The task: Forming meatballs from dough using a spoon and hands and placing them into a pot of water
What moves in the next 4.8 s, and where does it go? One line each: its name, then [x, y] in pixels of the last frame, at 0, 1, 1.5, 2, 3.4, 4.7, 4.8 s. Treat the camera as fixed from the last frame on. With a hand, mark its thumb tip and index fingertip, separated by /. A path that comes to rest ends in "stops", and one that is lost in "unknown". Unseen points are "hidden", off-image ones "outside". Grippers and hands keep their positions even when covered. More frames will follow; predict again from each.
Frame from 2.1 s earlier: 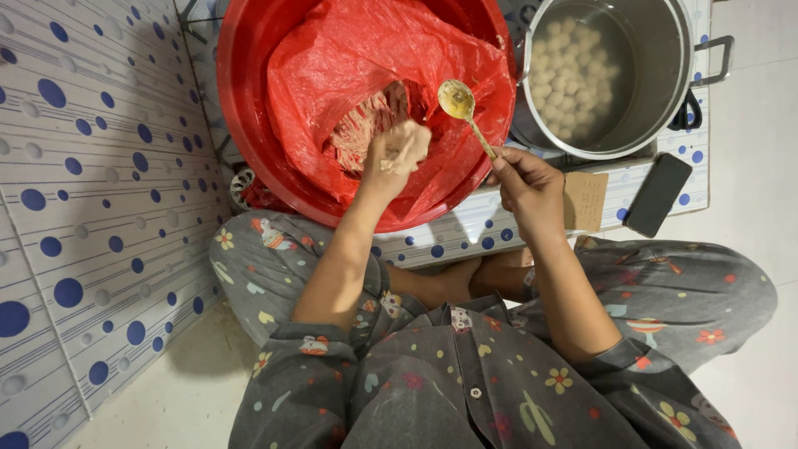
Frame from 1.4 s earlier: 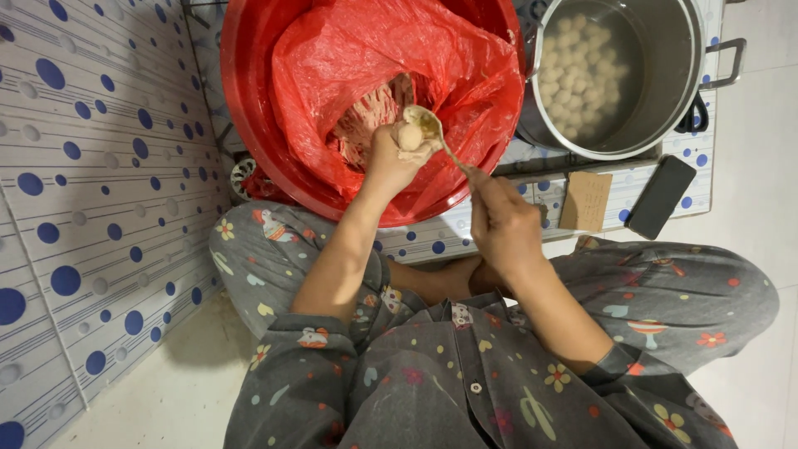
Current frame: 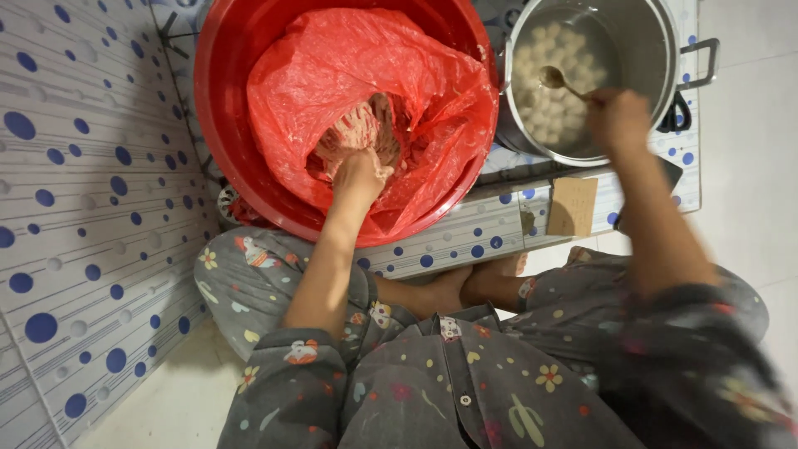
gold metal spoon: [565, 85] [604, 112] [604, 104] [616, 100] [605, 101] [425, 165] [428, 157]
handful of beige dough: [372, 167] [361, 118] [364, 123] [371, 121] [352, 150] [367, 155] [369, 157]
left hand: [388, 173]/[377, 172] [358, 125]/[357, 102] [367, 107]/[359, 113] [384, 104]/[382, 109] [348, 119]/[339, 90] [397, 145]/[375, 131] [398, 142]/[379, 138]
right hand: [591, 107]/[587, 97] [663, 138]/[649, 127] [660, 126]/[646, 113] [672, 124]/[660, 112] [659, 131]/[650, 121] [459, 202]/[447, 194] [465, 198]/[453, 189]

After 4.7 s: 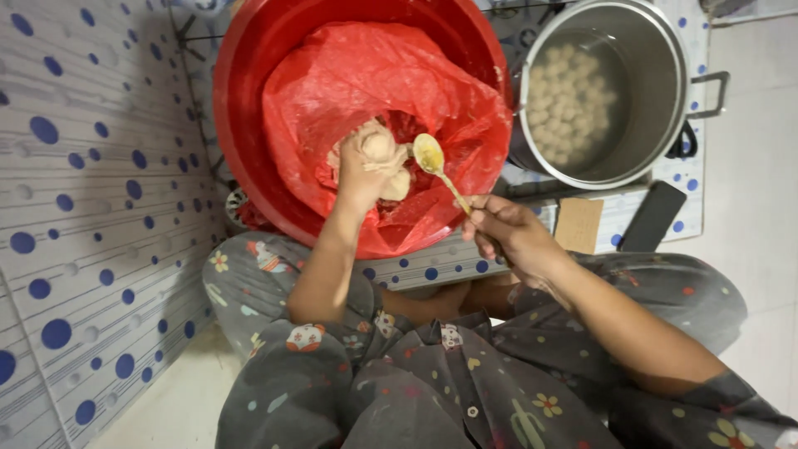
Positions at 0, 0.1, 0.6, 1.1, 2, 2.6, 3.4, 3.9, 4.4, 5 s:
gold metal spoon: [443, 176] [446, 168] [458, 152] [453, 152] [442, 153] [432, 170] [584, 104] [559, 70] [432, 178] [435, 175]
handful of beige dough: [384, 162] [385, 164] [384, 156] [382, 157] [396, 161] [406, 175] [398, 158] [393, 156] [395, 161] [397, 188]
beige meatball: hidden hidden hidden hidden [396, 155] [405, 160] [571, 85] hidden hidden hidden
left hand: [414, 154]/[394, 139] [415, 151]/[396, 146] [419, 149]/[411, 132] [421, 160]/[399, 155] [429, 162]/[419, 148] [424, 160]/[419, 159] [413, 153]/[396, 168] [410, 149]/[398, 157] [408, 151]/[397, 133] [389, 124]/[410, 144]
right hand: [474, 214]/[462, 205] [480, 211]/[469, 202] [489, 196]/[477, 184] [485, 193]/[478, 180] [489, 193]/[490, 192] [472, 207]/[470, 203] [604, 131]/[600, 126] [577, 127]/[575, 109] [462, 216]/[455, 204] [468, 211]/[463, 203]

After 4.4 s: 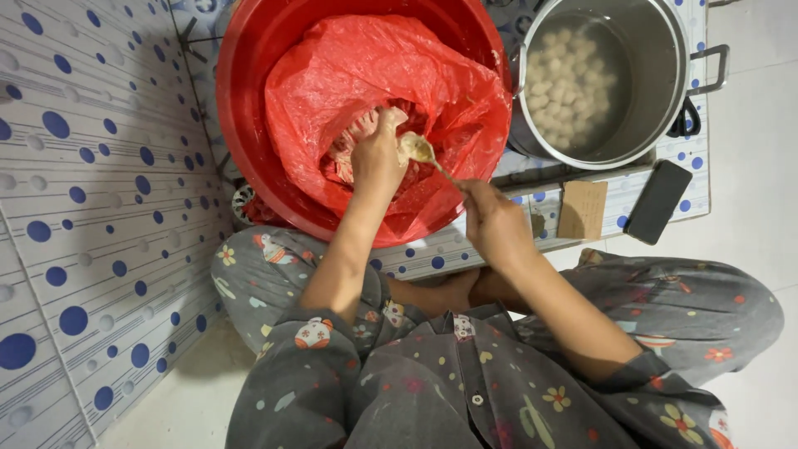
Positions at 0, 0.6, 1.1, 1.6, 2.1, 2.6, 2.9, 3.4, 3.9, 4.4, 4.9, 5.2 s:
gold metal spoon: [435, 163] [438, 157] [448, 168] [446, 185] [479, 164] [472, 158] [473, 157] [473, 155] [471, 156] [472, 152] [432, 144] [420, 156]
handful of beige dough: [398, 150] [400, 173] [400, 164] [410, 148] [394, 153] [394, 150] [391, 154] [392, 152] [387, 149] [390, 149] [396, 160] [396, 163]
left hand: [410, 140]/[398, 122] [390, 107]/[411, 130] [368, 100]/[375, 132] [439, 147]/[438, 135] [409, 132]/[389, 150] [417, 138]/[412, 130] [421, 141]/[395, 161] [418, 144]/[405, 137] [416, 140]/[410, 136] [397, 126]/[393, 140] [428, 148]/[412, 146] [415, 151]/[413, 145]
right hand: [466, 200]/[459, 187] [472, 192]/[467, 184] [472, 197]/[472, 195] [472, 204]/[465, 198] [509, 194]/[502, 185] [504, 190]/[500, 182] [504, 189]/[500, 181] [505, 187]/[501, 179] [503, 189]/[499, 181] [504, 187]/[500, 178] [466, 183]/[459, 177] [450, 193]/[443, 188]

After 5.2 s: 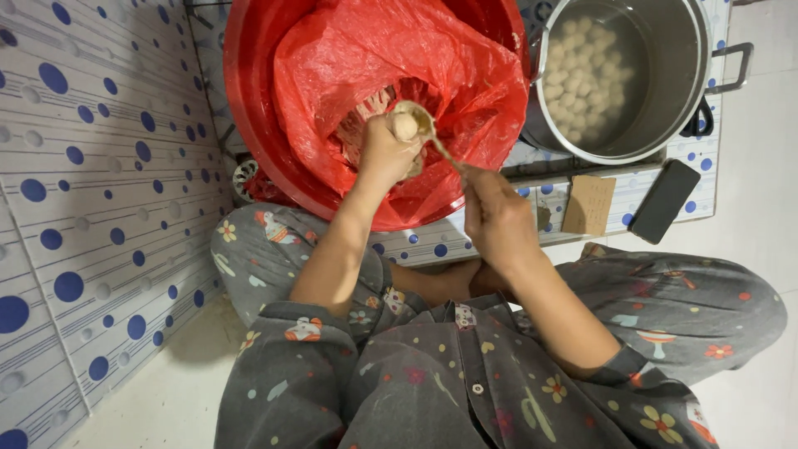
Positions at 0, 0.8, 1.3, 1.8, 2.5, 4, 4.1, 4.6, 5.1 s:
gold metal spoon: [436, 141] [573, 103] [478, 131] [440, 173] [482, 135] [476, 134] [476, 135] [476, 134] [472, 126]
handful of beige dough: [408, 148] [389, 133] [385, 143] [411, 132] [386, 143] [398, 144] [399, 149] [400, 144] [399, 135]
left hand: [428, 137]/[426, 130] [404, 125]/[396, 130] [387, 104]/[377, 112] [438, 134]/[431, 127] [372, 102]/[389, 127] [430, 142]/[419, 126] [429, 147]/[413, 149] [433, 141]/[424, 135] [438, 139]/[420, 118]
right hand: [465, 182]/[458, 176] [585, 127]/[580, 119] [499, 174]/[494, 162] [463, 194]/[455, 190] [508, 167]/[501, 156] [503, 168]/[498, 159] stops

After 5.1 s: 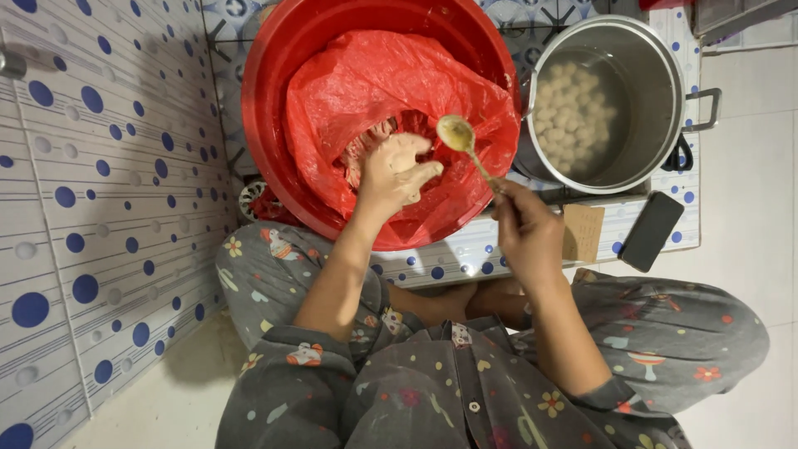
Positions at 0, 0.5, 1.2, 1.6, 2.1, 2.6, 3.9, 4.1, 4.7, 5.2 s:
gold metal spoon: [471, 152] [436, 169] [564, 131] [586, 123] [455, 184] [446, 199] [754, 327] [777, 323] [536, 146] [471, 156]
handful of beige dough: [404, 160] [409, 177] [394, 161] [395, 164] [404, 178] [418, 164] [386, 161] [396, 154] [401, 160] [401, 165]
beige meatball: hidden [402, 157] [556, 109] hidden hidden hidden hidden hidden hidden hidden
left hand: [439, 164]/[423, 144] [425, 165]/[422, 161] [410, 159]/[401, 161] [410, 158]/[404, 166] [401, 141]/[389, 145] [444, 167]/[437, 160] [390, 143]/[378, 156] [413, 160]/[424, 152] [435, 160]/[424, 146] [424, 150]/[411, 158]
right hand: [497, 195]/[491, 184] [466, 208]/[452, 195] [574, 162]/[571, 157] [583, 156]/[582, 150] [469, 224]/[464, 215] [464, 225]/[454, 219] [768, 427]/[730, 416] [759, 432]/[730, 414] [546, 218]/[539, 198] [505, 202]/[505, 191]

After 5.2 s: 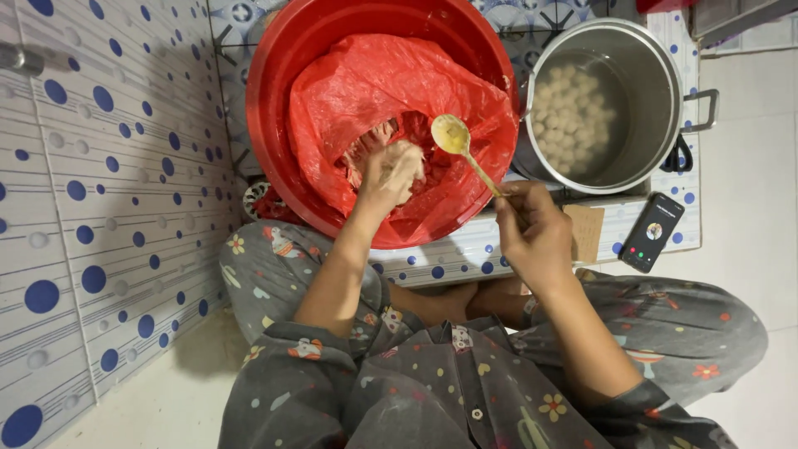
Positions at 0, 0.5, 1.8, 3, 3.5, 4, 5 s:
gold metal spoon: [469, 157] [438, 157] [557, 124] [452, 264] [536, 241] [541, 170] [465, 148]
handful of beige dough: [400, 166] [401, 171] [392, 165] [379, 166] [412, 166] [389, 168] [398, 160]
left hand: [423, 151]/[410, 159] [430, 165]/[419, 167] [406, 160]/[399, 163] [408, 158]/[391, 156] [404, 129]/[409, 149] [416, 159]/[403, 149] [433, 153]/[423, 152]
right hand: [501, 202]/[501, 190] [479, 201]/[470, 192] [573, 141]/[570, 133] [491, 300]/[479, 284] [566, 294]/[553, 278] [565, 222]/[549, 211] [505, 186]/[496, 174]

